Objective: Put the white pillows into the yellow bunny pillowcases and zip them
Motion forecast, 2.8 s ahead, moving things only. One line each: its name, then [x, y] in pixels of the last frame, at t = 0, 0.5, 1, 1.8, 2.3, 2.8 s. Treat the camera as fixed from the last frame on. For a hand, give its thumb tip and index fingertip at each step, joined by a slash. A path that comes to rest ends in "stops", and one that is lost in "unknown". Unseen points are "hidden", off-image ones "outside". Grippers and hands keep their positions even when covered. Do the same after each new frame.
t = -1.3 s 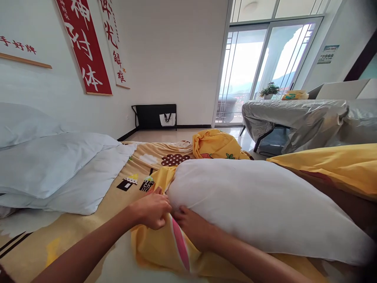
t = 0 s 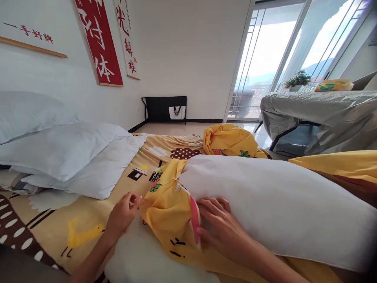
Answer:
yellow bunny pillowcase: [176, 216] [184, 212] [193, 212] [175, 210] [194, 187] [176, 186]
white pillow: [271, 206] [271, 206] [271, 206] [271, 206] [274, 192] [247, 178]
left hand: [145, 198]/[143, 202] [169, 194]/[169, 189] [164, 185]/[161, 180] [155, 187]/[160, 191] [169, 150]/[168, 147] [164, 167]/[164, 168]
right hand: [197, 226]/[193, 214] [198, 216]/[201, 219] [220, 204]/[223, 205] [198, 209]/[193, 187] [220, 191]/[212, 173] [185, 178]/[185, 171]

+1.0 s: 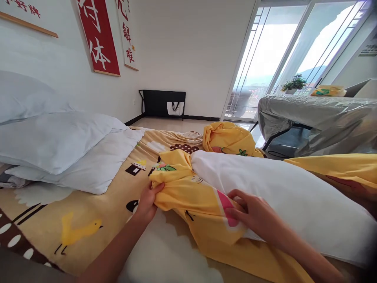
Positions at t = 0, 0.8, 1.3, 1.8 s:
yellow bunny pillowcase: [197, 208] [178, 206] [197, 183] [178, 182]
white pillow: [280, 200] [280, 200] [285, 190] [256, 176]
left hand: [167, 181]/[163, 175] [158, 182]/[161, 186] [172, 144]/[171, 142] [165, 162]/[165, 163]
right hand: [226, 201]/[227, 201] [202, 205]/[198, 183] [224, 188]/[217, 169] [189, 174]/[188, 166]

